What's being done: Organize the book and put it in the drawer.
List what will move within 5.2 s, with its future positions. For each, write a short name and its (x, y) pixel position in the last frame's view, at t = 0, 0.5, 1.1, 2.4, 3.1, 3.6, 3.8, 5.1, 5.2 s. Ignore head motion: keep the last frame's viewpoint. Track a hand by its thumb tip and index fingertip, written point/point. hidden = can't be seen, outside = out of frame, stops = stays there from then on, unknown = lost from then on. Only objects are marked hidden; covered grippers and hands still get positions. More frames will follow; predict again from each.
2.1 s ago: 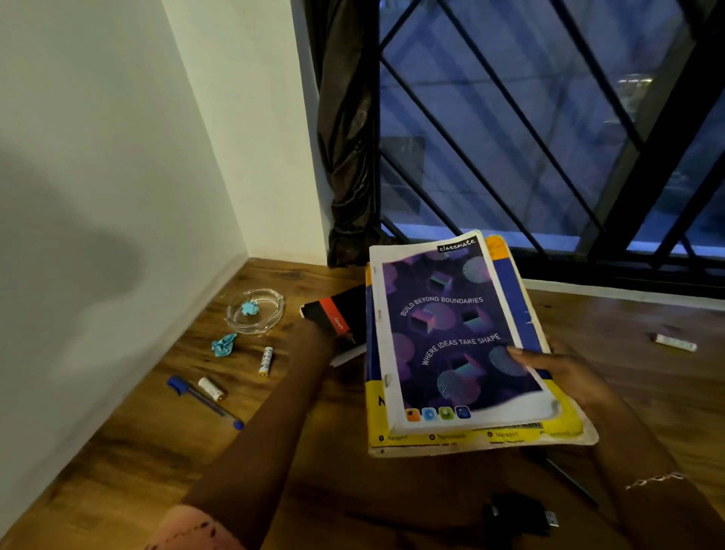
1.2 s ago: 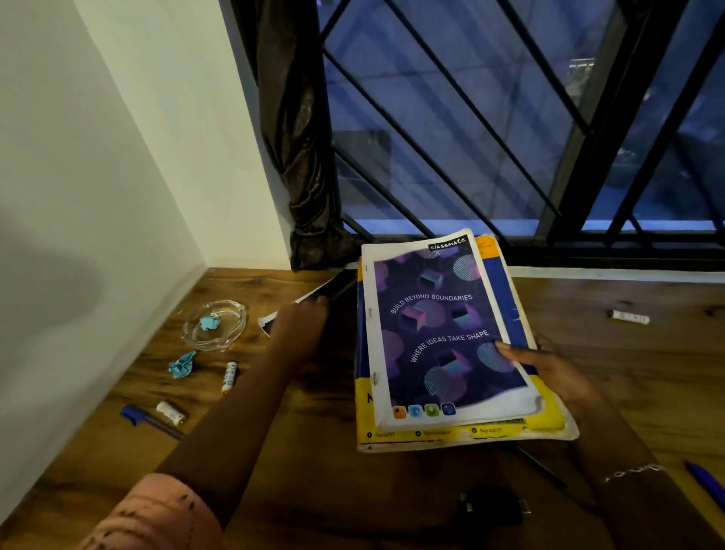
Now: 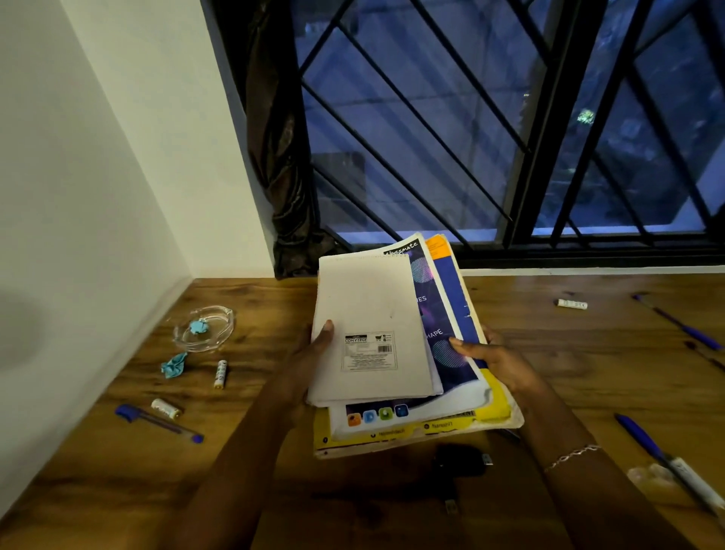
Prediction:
stack of purple and yellow notebooks: (421, 346) (438, 359) (706, 333) outside outside outside outside outside outside
white spiral notepad: (369, 329) (408, 340) (683, 332) outside outside outside outside outside outside
left hand: (337, 329)/(340, 325) (389, 361)/(370, 329) (683, 386)/(640, 327) outside outside outside outside outside outside
right hand: (449, 344)/(446, 325) (475, 355)/(466, 332) outside outside outside outside outside outside outside

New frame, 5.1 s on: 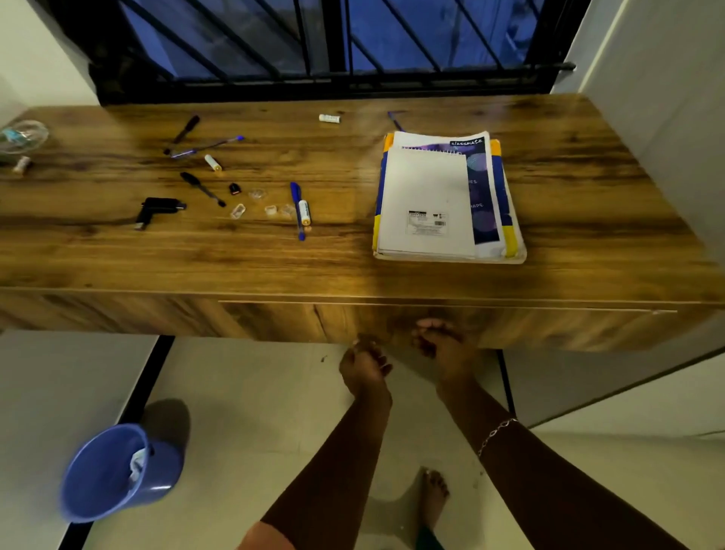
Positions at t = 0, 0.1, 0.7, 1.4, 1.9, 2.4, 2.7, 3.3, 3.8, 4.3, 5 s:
wooden desk drawer: (436, 324) (436, 324) (442, 331) (447, 398) (454, 462) (452, 486) (451, 488) (430, 472) stops
left hand: (362, 343)/(375, 342) (345, 339)/(365, 343) (319, 328)/(350, 325) (304, 410)/(342, 402) (290, 496)/(333, 469) outside/(332, 534) outside (421, 480)/(414, 487) (382, 332)/(382, 330) (388, 245)/(387, 256) (405, 213)/(388, 218)
right hand: (421, 329)/(422, 323) (422, 339)/(423, 335) (438, 351)/(448, 330) (449, 437)/(455, 414) (455, 525)/(466, 491) outside outside (482, 477)/(493, 414) (494, 338)/(510, 307) (524, 251)/(525, 246) (502, 205)/(501, 212)

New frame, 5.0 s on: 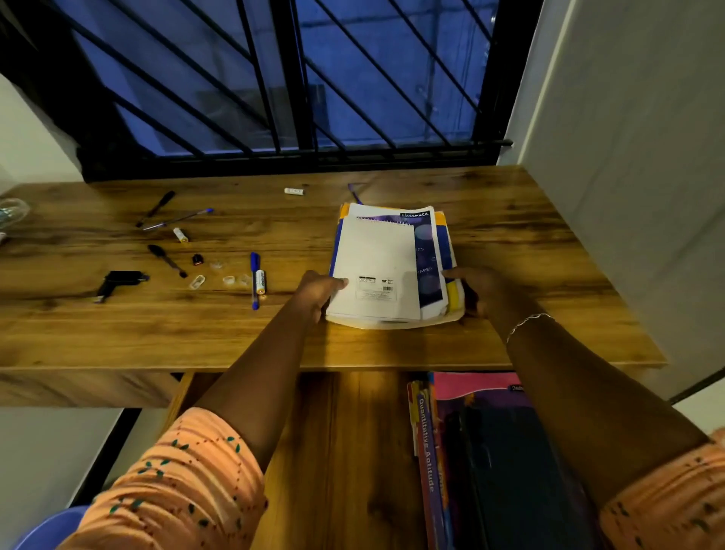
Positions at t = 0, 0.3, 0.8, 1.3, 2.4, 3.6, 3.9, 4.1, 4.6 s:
stack of purple and yellow notebooks: (394, 266) (397, 263) (352, 297) (218, 458) (220, 543) outside outside outside outside
white spiral notepad: (376, 269) (378, 267) (322, 306) (179, 483) outside outside outside outside outside
left hand: (351, 283)/(338, 286) (348, 280)/(334, 272) (286, 325)/(279, 304) (155, 498)/(169, 456) outside/(169, 498) outside/(176, 545) outside/(264, 501) outside/(269, 513) outside/(341, 549)
right hand: (438, 275)/(440, 279) (441, 273)/(443, 277) (399, 302)/(405, 292) (284, 453)/(307, 398) (300, 514)/(324, 467) (292, 529)/(326, 509) (287, 538)/outside (306, 542)/(328, 519) outside/(388, 540)

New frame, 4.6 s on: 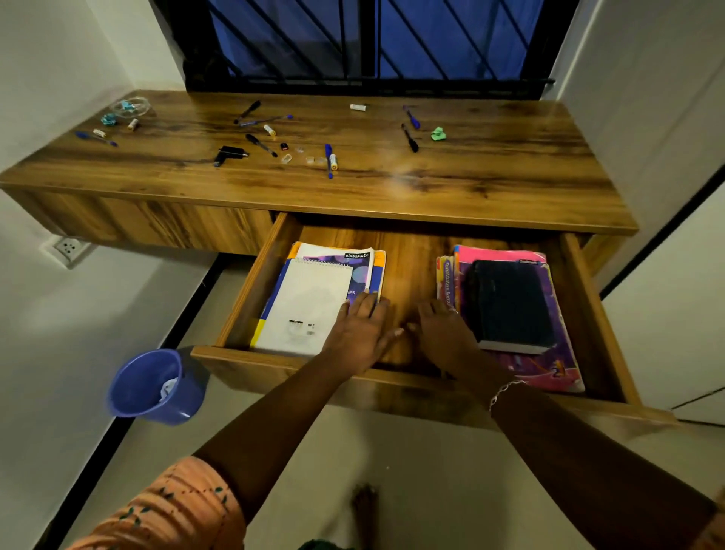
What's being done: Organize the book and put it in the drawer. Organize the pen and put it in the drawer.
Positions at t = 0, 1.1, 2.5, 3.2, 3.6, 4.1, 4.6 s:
wooden desk drawer: (425, 394) (420, 366) (419, 253) (417, 236) (403, 220) (403, 220) hidden
black capped pen: (409, 138) (409, 138) (409, 138) (409, 138) (409, 138) (407, 134) (403, 115)
left hand: (398, 328)/(388, 297) (426, 336)/(409, 288) (408, 227)/(411, 201) (409, 221)/(415, 199) (412, 193)/(414, 169) (402, 151)/(394, 135) (397, 125)/(386, 125)
right hand: (410, 323)/(417, 303) (409, 337)/(418, 313) (420, 234)/(432, 205) (422, 222)/(428, 198) (408, 213)/(412, 186) (412, 144)/(403, 134) (407, 114)/(408, 107)

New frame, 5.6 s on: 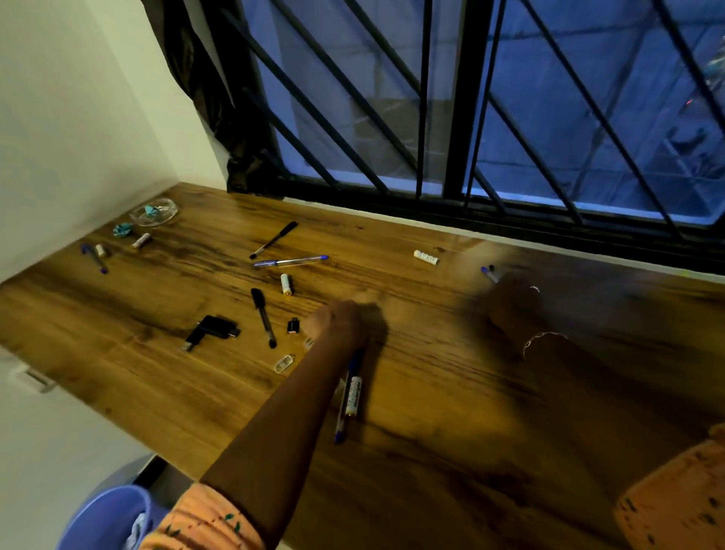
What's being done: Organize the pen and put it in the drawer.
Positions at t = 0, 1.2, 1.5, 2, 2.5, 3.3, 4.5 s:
black capped pen: hidden (476, 317) (486, 319) (467, 347) (462, 355) (353, 305) (287, 257)
blue capped pen: (492, 276) (498, 320) (499, 317) (476, 344) (471, 354) (367, 306) (304, 261)
blue capped pen: (347, 397) (454, 320) (462, 338) (458, 347) (452, 354) (347, 308) (285, 258)
black capped pen: (264, 316) (264, 316) (264, 316) (264, 316) (264, 316) (267, 328) (291, 267)
left hand: (357, 330)/(347, 318) (454, 298)/(454, 298) (461, 304)/(462, 303) (488, 339)/(484, 297) (483, 347)/(484, 331) (256, 304)/(253, 305) (274, 233)/(270, 240)
right hand: (501, 288)/(513, 283) (467, 315)/(460, 318) (471, 322)/(460, 323) (461, 350)/(448, 340) (448, 369)/(445, 372) (344, 313)/(332, 304) (284, 262)/(277, 256)

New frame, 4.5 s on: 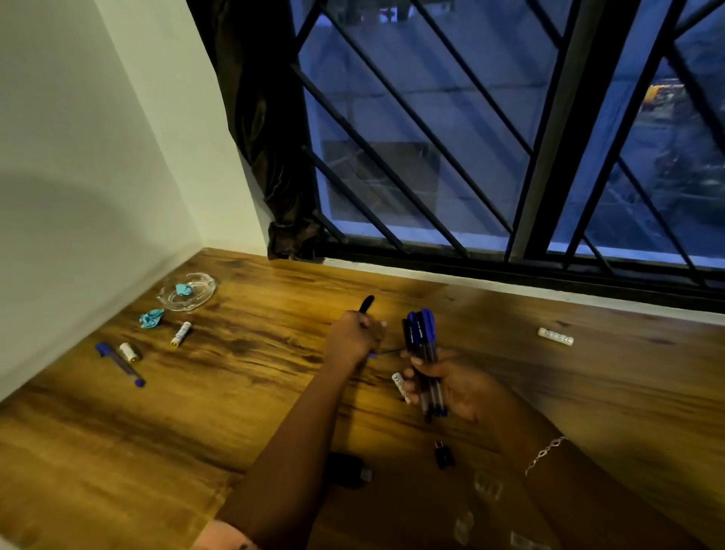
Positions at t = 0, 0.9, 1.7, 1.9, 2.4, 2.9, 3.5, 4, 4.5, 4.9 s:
black capped pen: (427, 361) (404, 326) (376, 340) (373, 340) (404, 344) (456, 336) (530, 355) (704, 418) outside outside
blue capped pen: (435, 359) (412, 324) (384, 338) (381, 338) (412, 341) (464, 335) (539, 353) (724, 420) outside outside
blue capped pen: (421, 362) (399, 329) (372, 341) (369, 341) (398, 346) (449, 335) (518, 354) (685, 414) outside outside
black capped pen: (416, 367) (387, 329) (350, 344) (347, 346) (386, 352) (441, 344) (523, 371) outside outside outside
black capped pen: (358, 316) (386, 335) (365, 355) (361, 357) (388, 365) (441, 361) (507, 366) (660, 422) outside outside
blue capped pen: (120, 363) (120, 363) (114, 361) (181, 313) (392, 337) (438, 327) (503, 341) (658, 399) outside outside
clear pen with blue ends: (391, 352) (391, 352) (391, 352) (391, 352) (393, 349) (395, 347) (480, 380) (640, 435) outside outside
left hand: (378, 321)/(370, 328) (390, 338)/(385, 348) (122, 370)/(119, 375) (188, 339)/(189, 351) (378, 368)/(373, 378) (356, 351)/(351, 345) (469, 333)/(474, 326) (706, 430)/(688, 365) outside outside
right hand: (411, 364)/(401, 356) (388, 328)/(382, 326) (354, 348)/(357, 340) (340, 352)/(352, 343) (379, 342)/(376, 342) (428, 338)/(425, 333) (498, 367)/(490, 346) (652, 443)/(649, 431) outside outside

